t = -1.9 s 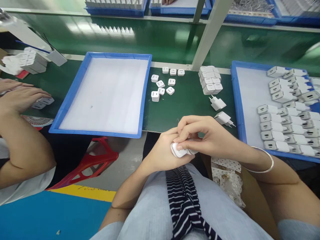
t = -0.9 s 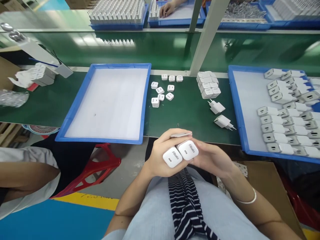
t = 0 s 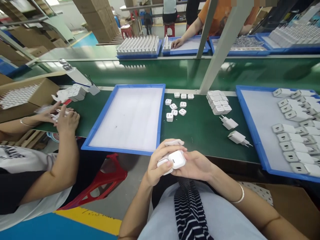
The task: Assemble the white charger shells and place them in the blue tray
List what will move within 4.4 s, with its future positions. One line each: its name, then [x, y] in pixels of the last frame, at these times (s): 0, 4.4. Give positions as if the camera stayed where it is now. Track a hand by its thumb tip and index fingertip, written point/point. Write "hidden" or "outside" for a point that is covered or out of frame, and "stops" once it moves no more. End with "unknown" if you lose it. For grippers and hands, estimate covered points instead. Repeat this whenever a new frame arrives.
pair of white chargers: [172, 162] [153, 139]
right hand: [182, 157]/[170, 152] [313, 119]/outside

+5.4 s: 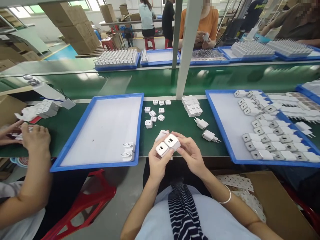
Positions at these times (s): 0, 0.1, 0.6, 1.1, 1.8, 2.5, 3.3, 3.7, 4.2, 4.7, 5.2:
pair of white chargers: [167, 145] [164, 147] [163, 156] [170, 167] [170, 165] [171, 164] [173, 165] [174, 168] [172, 164] stops
white charger face cover: hidden hidden hidden [178, 148] [177, 162] [177, 161] [180, 163] [181, 166] [179, 162] hidden hidden
white charger face cover: hidden hidden hidden hidden hidden hidden hidden [174, 151] [177, 152] [172, 163] [171, 164]
left hand: [174, 149]/[167, 135] [173, 149]/[165, 134] [174, 161]/[170, 145] [181, 177]/[180, 159] [180, 171]/[179, 155] [181, 168]/[179, 150] [183, 171]/[183, 156] [183, 176]/[185, 159] [182, 170]/[182, 156] [183, 168]/[182, 156] [183, 167]/[183, 163]
right hand: [178, 149]/[176, 142] [175, 151]/[174, 145] [175, 146]/[171, 143] [179, 146]/[181, 149] [178, 161]/[171, 160] [178, 162]/[178, 158] [178, 159]/[176, 146] [179, 150]/[178, 153] [182, 151]/[182, 152] [179, 162]/[170, 160] [175, 161]/[168, 162]

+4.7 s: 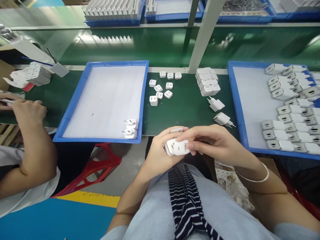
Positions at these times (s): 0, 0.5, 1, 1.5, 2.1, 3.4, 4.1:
pair of white chargers: [176, 147] [177, 148] [178, 148] [179, 147] [181, 149] [166, 150] [130, 107]
white charger face cover: [181, 147] [178, 147] [178, 146] [179, 146] [181, 148] [158, 155] hidden
left hand: [190, 151]/[191, 140] [190, 150]/[191, 147] [190, 149]/[192, 143] [191, 149]/[192, 140] [190, 150]/[192, 149] [174, 164]/[175, 135] [78, 143]/[90, 123]
right hand: [188, 146]/[177, 144] [183, 145]/[175, 145] [182, 144]/[173, 143] [183, 143]/[176, 143] [188, 147]/[188, 140] [174, 137]/[162, 138] [127, 120]/[122, 96]

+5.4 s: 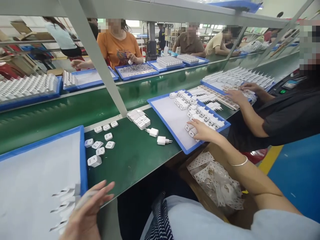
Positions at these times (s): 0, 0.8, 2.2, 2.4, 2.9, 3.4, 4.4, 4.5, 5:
pair of white chargers: [191, 130] [188, 125] [115, 187] [106, 195] [113, 210] [106, 220] [120, 219] [121, 219] [121, 216]
white charger face cover: hidden hidden hidden hidden hidden [105, 189] [122, 212] [123, 211] [126, 206]
left hand: [81, 210]/[104, 197] [125, 179]/[133, 172] [126, 180]/[124, 173] [118, 188]/[114, 178] [125, 209]/[119, 196] [122, 218]/[115, 200] [134, 214]/[128, 196] stops
right hand: [197, 136]/[187, 123] [190, 130]/[185, 121] [129, 198]/[117, 175] [116, 165]/[111, 162] [96, 208]/[100, 198] [102, 193]/[106, 193] [120, 216]/[113, 213] [120, 216]/[114, 211] [122, 208]/[129, 183]

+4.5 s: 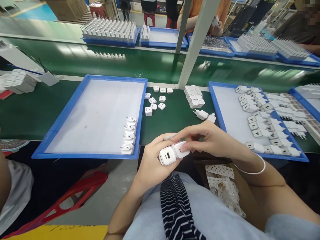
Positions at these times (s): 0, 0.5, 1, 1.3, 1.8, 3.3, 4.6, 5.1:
pair of white chargers: [174, 153] [171, 152] [176, 150] [174, 152] [175, 152] [173, 153] [129, 144] [128, 143]
white charger face cover: hidden hidden [180, 143] [171, 151] [172, 152] [165, 156] hidden hidden
left hand: [185, 157]/[186, 144] [183, 158]/[183, 143] [186, 158]/[185, 145] [187, 157]/[185, 150] [187, 158]/[185, 150] [184, 158]/[184, 141] [101, 158]/[97, 142] unknown
right hand: [180, 151]/[172, 145] [177, 148]/[186, 135] [181, 140]/[178, 140] [172, 152]/[172, 153] [170, 151]/[173, 153] [191, 138]/[188, 125] [123, 157]/[122, 135] [201, 136]/[200, 119]

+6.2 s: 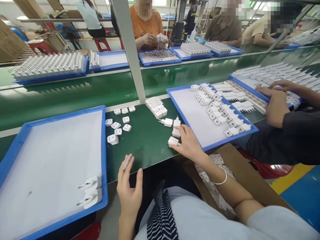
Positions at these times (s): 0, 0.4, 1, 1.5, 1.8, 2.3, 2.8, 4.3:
white charger: [177, 133] [168, 140] [138, 160] [151, 184] [147, 185] [150, 180] [152, 180] [154, 182]
white charger: [174, 141] [166, 149] [133, 172] [139, 196] [134, 198] [138, 191] [140, 191] [143, 194]
white charger face cover: hidden hidden hidden [140, 171] [146, 166] [144, 183] [146, 183] [150, 184]
left hand: [141, 170]/[135, 157] [144, 171]/[138, 157] [147, 164]/[142, 151] [156, 195]/[154, 177] [153, 197]/[150, 177] [154, 190]/[151, 173] [154, 189]/[152, 172] [156, 191]/[155, 175]
right hand: [172, 143]/[174, 130] [166, 153]/[169, 136] [149, 183]/[143, 158] [138, 175]/[141, 172] [147, 162]/[143, 165] [144, 183]/[138, 185] [143, 182]/[139, 182] [146, 185]/[152, 178]

